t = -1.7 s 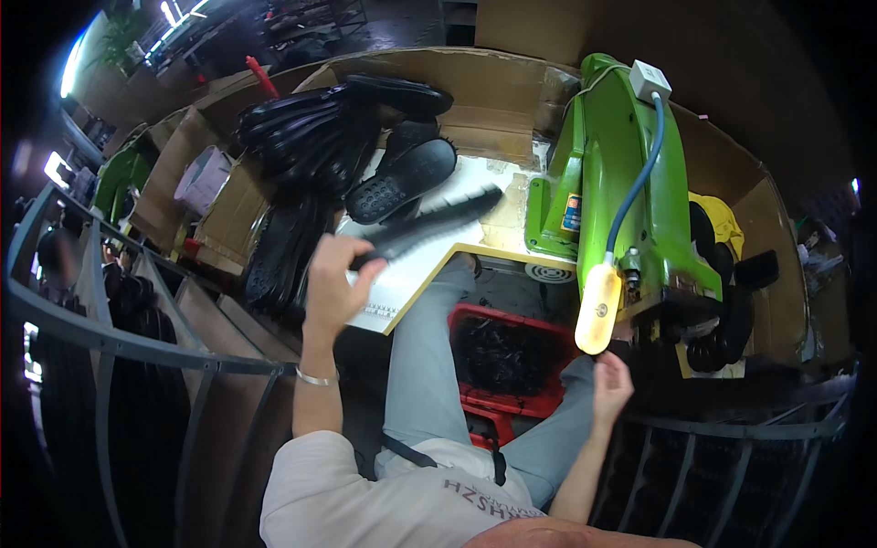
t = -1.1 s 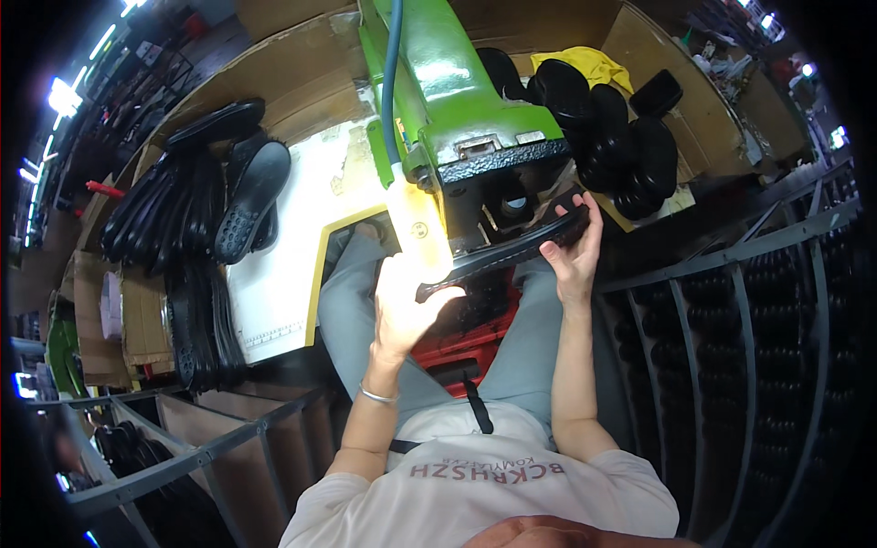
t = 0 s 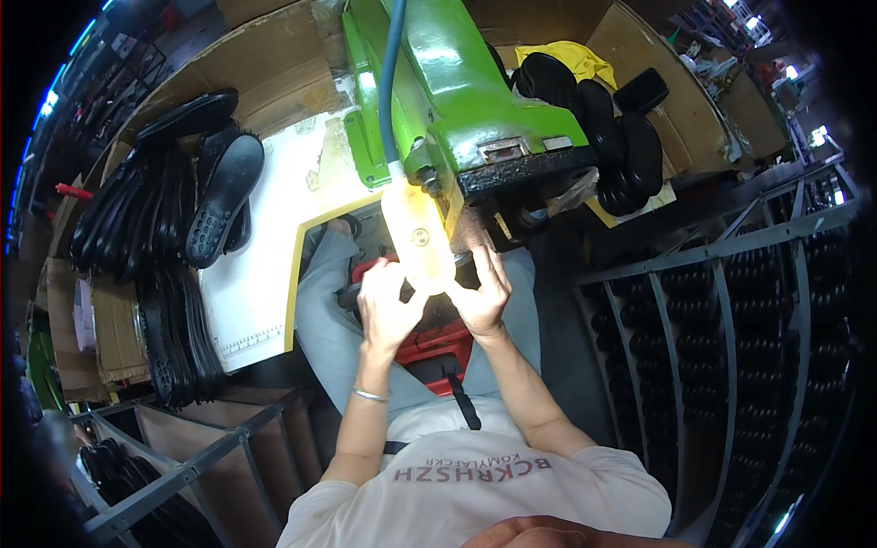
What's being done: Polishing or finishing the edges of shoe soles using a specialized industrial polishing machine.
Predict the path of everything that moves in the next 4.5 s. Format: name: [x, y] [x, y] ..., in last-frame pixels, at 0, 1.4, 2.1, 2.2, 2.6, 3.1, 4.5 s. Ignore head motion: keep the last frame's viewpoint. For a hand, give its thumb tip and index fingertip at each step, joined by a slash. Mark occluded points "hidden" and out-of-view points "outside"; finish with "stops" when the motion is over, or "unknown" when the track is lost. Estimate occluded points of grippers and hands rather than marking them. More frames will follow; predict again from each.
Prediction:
black shoe sole: [414, 284] [474, 274] [463, 266] [445, 272] [412, 283] [450, 266] [524, 251]
left hand: [427, 283]/[412, 272] [463, 274]/[450, 264] [385, 293]/[368, 279] [369, 298]/[350, 288] [361, 316]/[348, 302] [445, 280]/[427, 259] [473, 276]/[444, 251]
right hand: [432, 275]/[473, 237] [508, 273]/[518, 259] [520, 261]/[549, 223] [507, 267]/[533, 226] [453, 279]/[476, 244] [456, 271]/[463, 241] [579, 244]/[604, 228]

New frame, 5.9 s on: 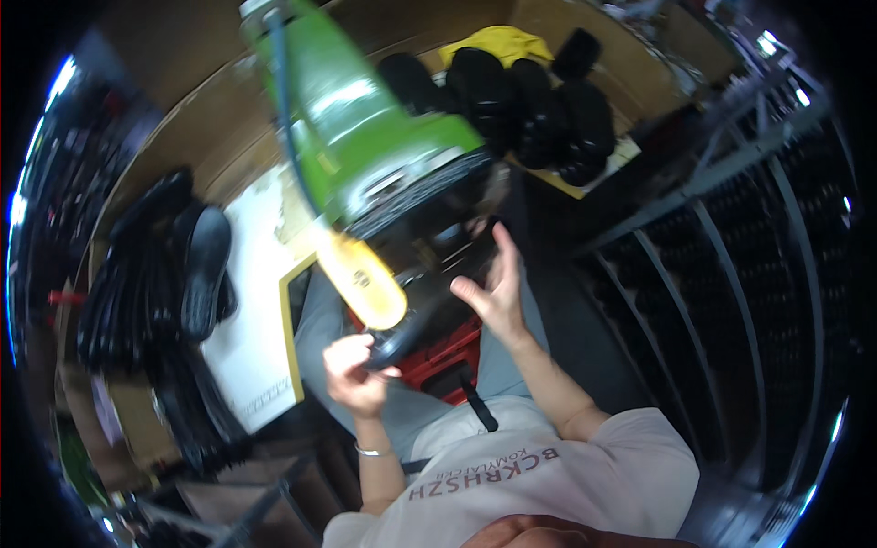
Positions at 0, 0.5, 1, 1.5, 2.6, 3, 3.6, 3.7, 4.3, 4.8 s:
black shoe sole: [433, 301] [552, 95] [531, 79] stops
black shoe sole: [204, 271] [204, 271] [206, 288] [298, 347] [432, 280] [383, 311] [417, 288] [422, 284] [462, 266] [450, 269]
left hand: [405, 370]/[364, 354] [245, 294]/[226, 282] [209, 359]/[195, 335] [298, 382]/[278, 374] [394, 321]/[364, 316] [351, 351]/[331, 347] [408, 302]/[399, 286] [416, 303]/[402, 284] [442, 287]/[426, 277] [391, 309]/[367, 298]
right hand: [455, 285]/[495, 226] [571, 127]/[574, 94] [554, 108]/[545, 95] [478, 260]/[475, 247] [481, 249]/[512, 211] [437, 280]/[464, 236] [419, 291]/[446, 252] [425, 291]/[446, 245] [497, 251]/[514, 228] [501, 246]/[528, 204]

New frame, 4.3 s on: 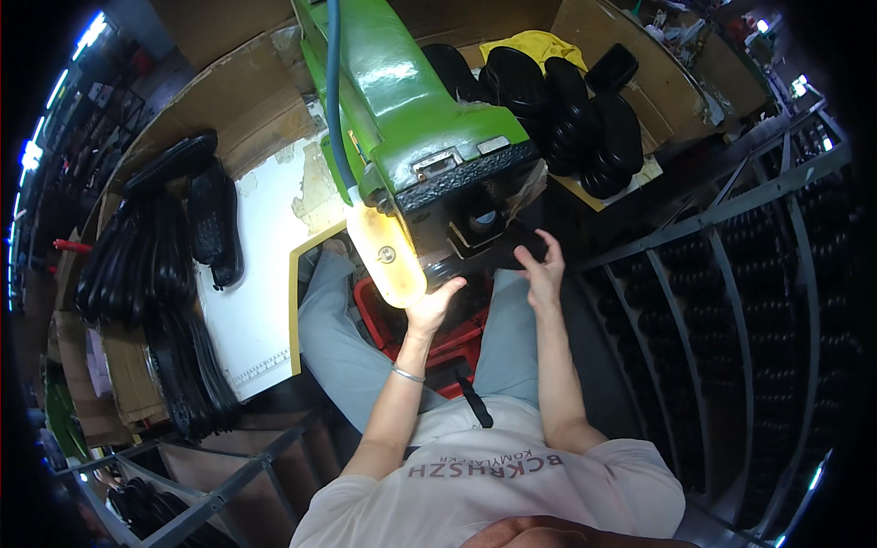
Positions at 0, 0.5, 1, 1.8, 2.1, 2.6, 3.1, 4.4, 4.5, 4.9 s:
black shoe sole: [569, 88] [569, 88] [569, 88] [569, 88] [569, 88] [569, 88] [569, 88] [576, 128] [572, 131] [595, 298]
black shoe sole: [478, 260] [469, 259] [400, 291] [451, 276] [473, 265] [429, 274] [574, 242] [614, 163] [610, 164] [610, 336]
double stack of black soles: [592, 130] [592, 130] [592, 130] [592, 130] [592, 130] [592, 130] [592, 130] [595, 163] [592, 167] [604, 329]
left hand: [456, 278]/[442, 266] [404, 292]/[382, 278] [335, 331]/[317, 321] [452, 286]/[427, 266] [456, 285]/[426, 264] [373, 311]/[344, 293] [519, 333]/[535, 320] [552, 135]/[563, 149] [551, 145]/[563, 157] [545, 308]/[553, 288]
right hand: [514, 250]/[533, 231] [521, 245]/[552, 208] [451, 280]/[476, 237] [465, 277]/[466, 257] [515, 256]/[526, 244] [473, 267]/[499, 243] [569, 300]/[587, 246] [650, 162]/[627, 155] [649, 171]/[629, 162] [627, 354]/[623, 327]

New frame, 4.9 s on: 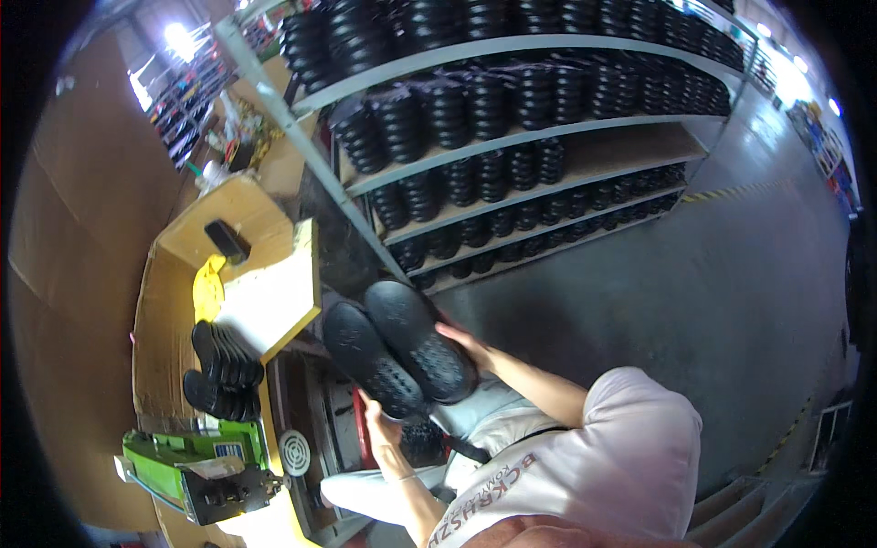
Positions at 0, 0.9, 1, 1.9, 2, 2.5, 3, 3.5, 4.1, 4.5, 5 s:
black shoe sole: [370, 356] [594, 147] [587, 146] hidden hidden hidden hidden hidden hidden hidden hidden
black shoe sole: [418, 340] [619, 159] [613, 155] hidden hidden hidden hidden hidden hidden hidden hidden
double stack of black soles: [399, 355] [606, 167] [598, 161] hidden hidden hidden hidden [601, 150] stops
double stack of black soles: [223, 374] [223, 374] [223, 374] [223, 374] [223, 374] [216, 360] [286, 349] [582, 239] [658, 164] [647, 160] [644, 150]
left hand: [373, 400]/[374, 374] [581, 148]/[577, 159] [577, 141]/[584, 152] [349, 350]/[348, 353] [291, 416]/[291, 415] [267, 459]/[262, 473] [289, 380]/[281, 375] [552, 273]/[536, 243] [640, 150]/[621, 155] [629, 135]/[632, 147] [618, 197]/[607, 189]
right hand: [441, 324]/[428, 309] [637, 156]/[621, 156] [629, 143]/[615, 145] [601, 211]/[600, 208] [514, 244]/[511, 244] [212, 319]/[226, 332] [299, 320]/[296, 297] [625, 264]/[631, 236] [681, 155]/[674, 157] [664, 138]/[653, 140] [656, 162]/[670, 172]

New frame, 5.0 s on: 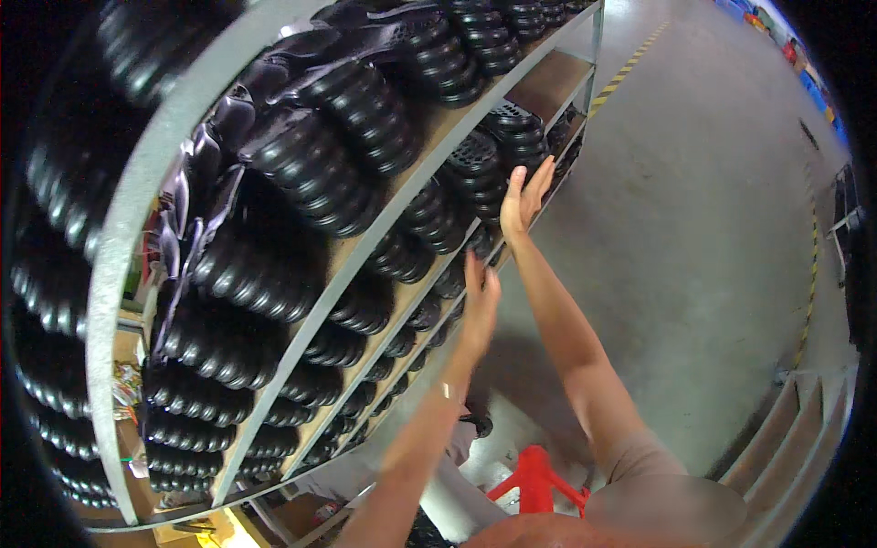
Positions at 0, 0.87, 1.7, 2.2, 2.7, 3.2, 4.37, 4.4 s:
left hand: [490, 281]/[471, 260] outside unknown
right hand: [526, 168]/[556, 158] [380, 469]/[391, 456] outside outside outside outside outside outside

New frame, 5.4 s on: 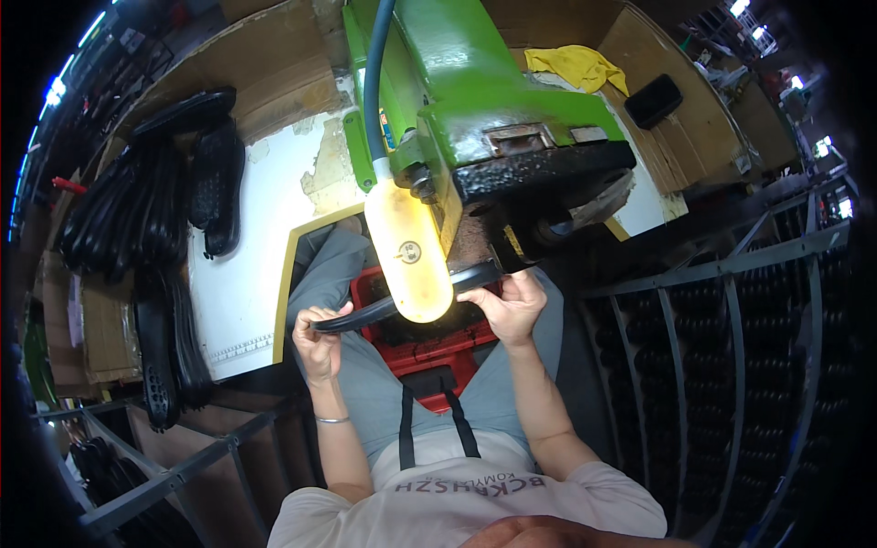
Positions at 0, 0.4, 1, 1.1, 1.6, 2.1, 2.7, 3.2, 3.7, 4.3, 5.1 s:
black shoe sole: [408, 300] [448, 279] [504, 265] [511, 262] [394, 299] hidden hidden hidden hidden hidden [525, 77]
black shoe sole: [215, 178] [215, 178] [215, 178] [215, 178] [215, 178] [215, 178] [209, 240] [451, 305] [464, 273] [403, 296] [465, 282]
left hand: [339, 331]/[326, 323] [445, 295]/[422, 275] [463, 295]/[431, 265] [452, 301]/[420, 269] [340, 344]/[315, 331] [296, 246]/[281, 230] [247, 310]/[227, 300] [407, 352]/[373, 313] [430, 306]/[392, 291] [373, 328]/[348, 314] [464, 294]/[444, 273]
right hand: [459, 292]/[493, 250] [455, 292]/[476, 249] [557, 258]/[586, 248] [559, 256]/[592, 241] [443, 290]/[496, 236] [543, 201]/[546, 186] [538, 212]/[541, 193] [504, 285]/[545, 226] [516, 259]/[566, 200] [436, 291]/[481, 243] [484, 293]/[490, 274]

